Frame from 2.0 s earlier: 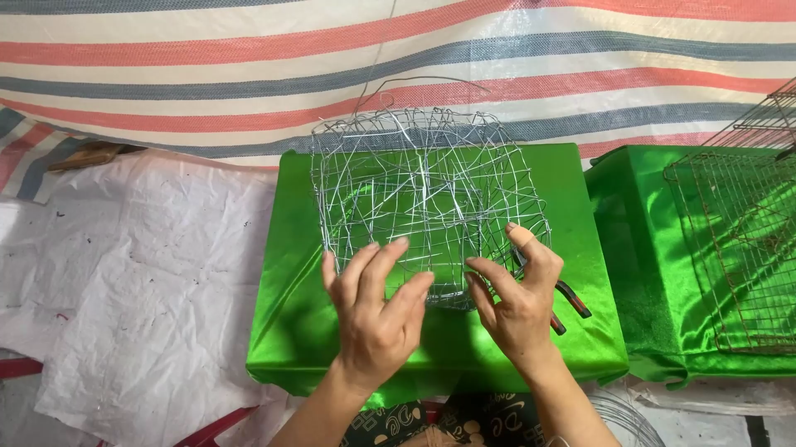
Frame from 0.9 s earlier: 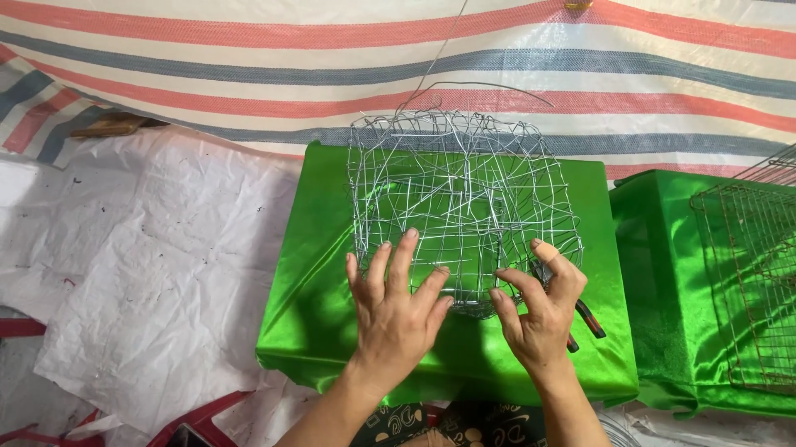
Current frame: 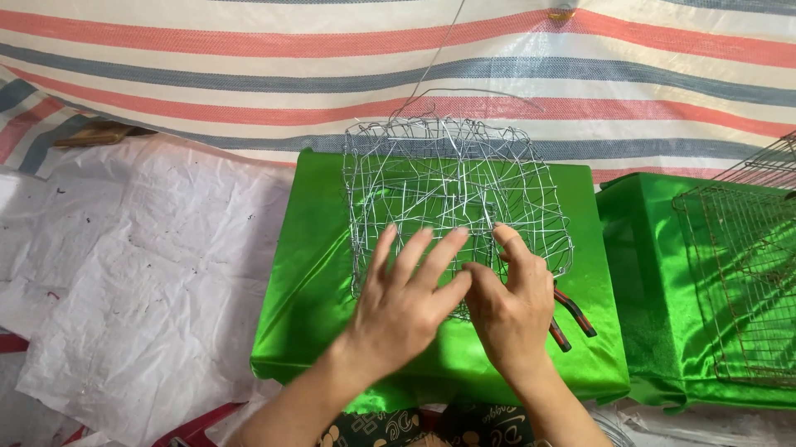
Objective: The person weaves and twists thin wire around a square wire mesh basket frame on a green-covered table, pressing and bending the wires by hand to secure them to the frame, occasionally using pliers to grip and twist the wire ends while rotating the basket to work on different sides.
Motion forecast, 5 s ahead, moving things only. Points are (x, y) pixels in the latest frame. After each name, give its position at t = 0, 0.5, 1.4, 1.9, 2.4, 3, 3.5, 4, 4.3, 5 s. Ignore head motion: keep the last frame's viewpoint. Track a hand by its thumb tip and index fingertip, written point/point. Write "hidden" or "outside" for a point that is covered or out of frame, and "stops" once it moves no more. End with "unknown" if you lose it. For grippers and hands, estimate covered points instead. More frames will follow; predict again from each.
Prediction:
left hand: (452, 280)/(465, 268) (439, 262)/(451, 255) (435, 267)/(464, 248) (443, 259)/(454, 253) (439, 267)/(434, 269) (442, 264)/(433, 273) (436, 259)/(441, 252) (439, 249)/(453, 252) (439, 249)/(451, 254) (432, 250)/(453, 255)
right hand: (469, 267)/(471, 263) (476, 267)/(481, 263) (464, 297)/(485, 278) (464, 290)/(466, 272) (459, 283)/(468, 274) (460, 284)/(467, 283) (445, 290)/(471, 273) (458, 265)/(471, 259) (462, 280)/(478, 269) (467, 286)/(473, 268)

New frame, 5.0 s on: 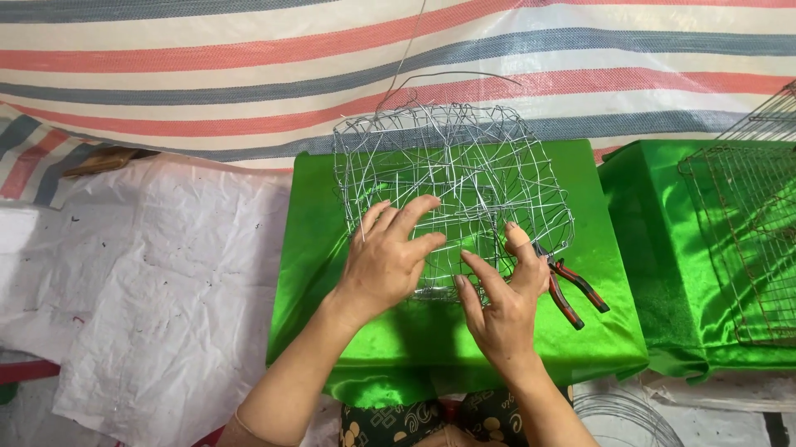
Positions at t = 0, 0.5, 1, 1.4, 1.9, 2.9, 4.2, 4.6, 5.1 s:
silver wire mesh basket: (449, 200) (446, 201) (446, 203) (445, 201) (441, 201) (444, 202) (443, 210) stops
left hand: (418, 239)/(440, 242) (427, 245)/(441, 240) (401, 322)/(391, 305) (404, 304)/(377, 278) (420, 292)/(389, 277) (420, 295)/(382, 267) (424, 303)/(385, 275) (417, 307)/(385, 266) (417, 268)/(414, 259)
right hand: (458, 272)/(461, 253) (483, 281)/(488, 263) (483, 296)/(496, 278) (470, 292)/(473, 280) (434, 280)/(435, 270) (434, 275)/(439, 256) (435, 269)/(438, 256) (442, 264)/(443, 260) (442, 272)/(444, 269)

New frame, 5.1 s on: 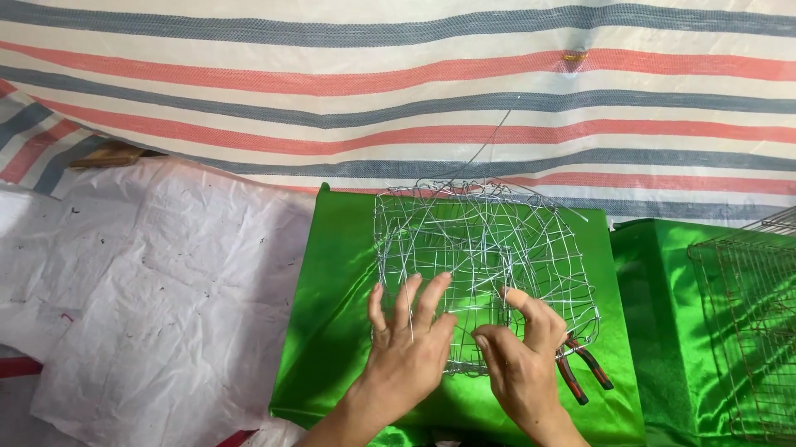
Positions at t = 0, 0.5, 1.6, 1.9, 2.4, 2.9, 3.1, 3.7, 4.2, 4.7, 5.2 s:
left hand: (451, 330)/(448, 320) (445, 331)/(444, 342) (471, 336)/(468, 321) (468, 332)/(467, 316) (463, 329)/(460, 316) (460, 334)/(464, 319) (452, 330)/(463, 323) (464, 327)/(462, 330) (459, 310)/(458, 300) (461, 306)/(465, 291) (461, 313)/(483, 291)
right hand: (475, 336)/(476, 333) (478, 334)/(479, 333) (490, 332)/(487, 321) (494, 330)/(477, 318) (505, 338)/(479, 313) (497, 335)/(483, 315) (491, 332)/(486, 310) (483, 340)/(478, 314) (476, 336)/(480, 319) stops

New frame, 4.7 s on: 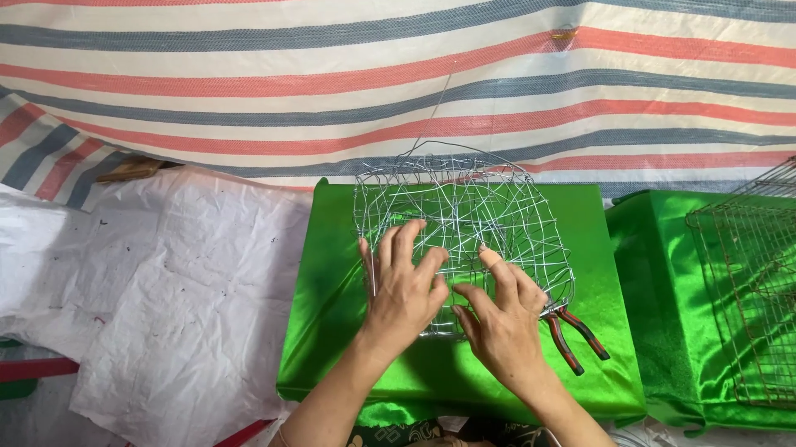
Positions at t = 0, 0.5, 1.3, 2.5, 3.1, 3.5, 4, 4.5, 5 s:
silver wire mesh basket: (460, 247) (463, 247) (452, 244) (454, 241) (446, 235) (448, 229) (451, 231) (449, 229) (456, 241)
left hand: (437, 275)/(440, 261) (438, 282)/(452, 257) (442, 291)/(453, 276) (364, 296)/(355, 272) (370, 293)/(352, 265) (395, 303)/(374, 267) (370, 288)/(371, 270) (377, 276)/(370, 273) (391, 281)/(394, 280)
right hand: (454, 305)/(458, 288) (454, 304)/(461, 289) (453, 303)/(458, 293) (447, 288)/(454, 290) (417, 283)/(424, 278) (433, 268)/(433, 269) (433, 266)/(436, 263) (444, 278)/(445, 268) (430, 291)/(433, 281)

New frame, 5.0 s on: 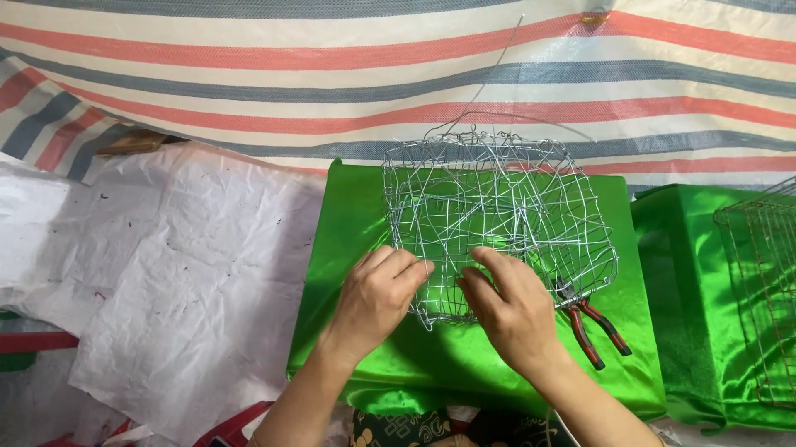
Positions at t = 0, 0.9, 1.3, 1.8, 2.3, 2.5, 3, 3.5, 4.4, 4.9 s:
silver wire mesh basket: (495, 227) (507, 223) (508, 217) (507, 221) (507, 226) (504, 223) (505, 225) (502, 222) (488, 221) (484, 225)
left hand: (424, 268)/(427, 266) (426, 280)/(440, 241) (424, 278)/(442, 243) (423, 280)/(435, 248) (448, 279)/(447, 269) (446, 277)/(439, 273) (445, 297)/(446, 272) (473, 304)/(471, 277) (501, 308)/(504, 294) (530, 290)/(518, 279)
right hand: (464, 279)/(469, 269) (455, 280)/(461, 275) (459, 280)/(458, 265) (471, 273)/(468, 270) (501, 280)/(505, 267) (486, 279)/(492, 261) (513, 301)/(520, 287) (527, 312)/(532, 296) (573, 295)/(579, 275) (560, 291)/(568, 269)

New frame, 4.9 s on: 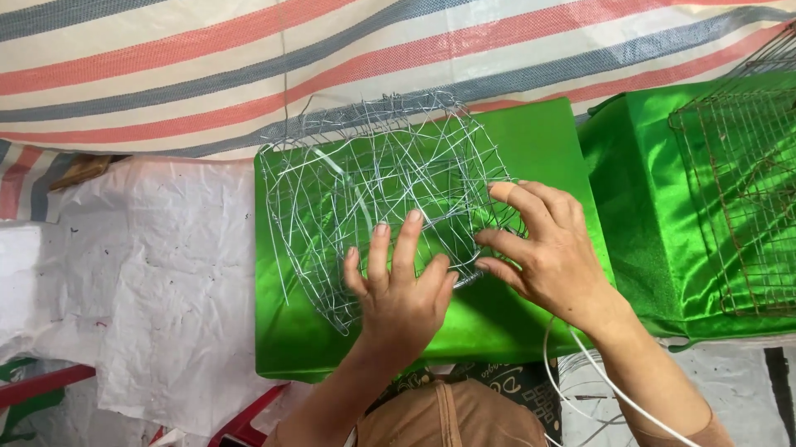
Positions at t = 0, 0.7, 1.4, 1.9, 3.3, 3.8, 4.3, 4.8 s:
silver wire mesh basket: (388, 207) (384, 217) (383, 225) (383, 219) (380, 216) (382, 217) (382, 217) (373, 217)
red and black pliers: (515, 248) (535, 267) (607, 264) (530, 281) (509, 270) (543, 265) (523, 266) (483, 268)
left hand: (453, 265)/(437, 257) (443, 272)/(437, 283) (437, 282)/(426, 288) (447, 282)/(433, 275) (442, 284)/(430, 281) (441, 278)/(432, 283) (443, 279)/(436, 277) (437, 281)/(431, 289)
right hand: (477, 263)/(483, 237) (544, 287)/(561, 285) (632, 287)/(614, 262) (555, 302)/(540, 268) (526, 280)/(549, 252) (592, 282)/(566, 242) (557, 276)/(544, 237) (534, 255)/(544, 238)

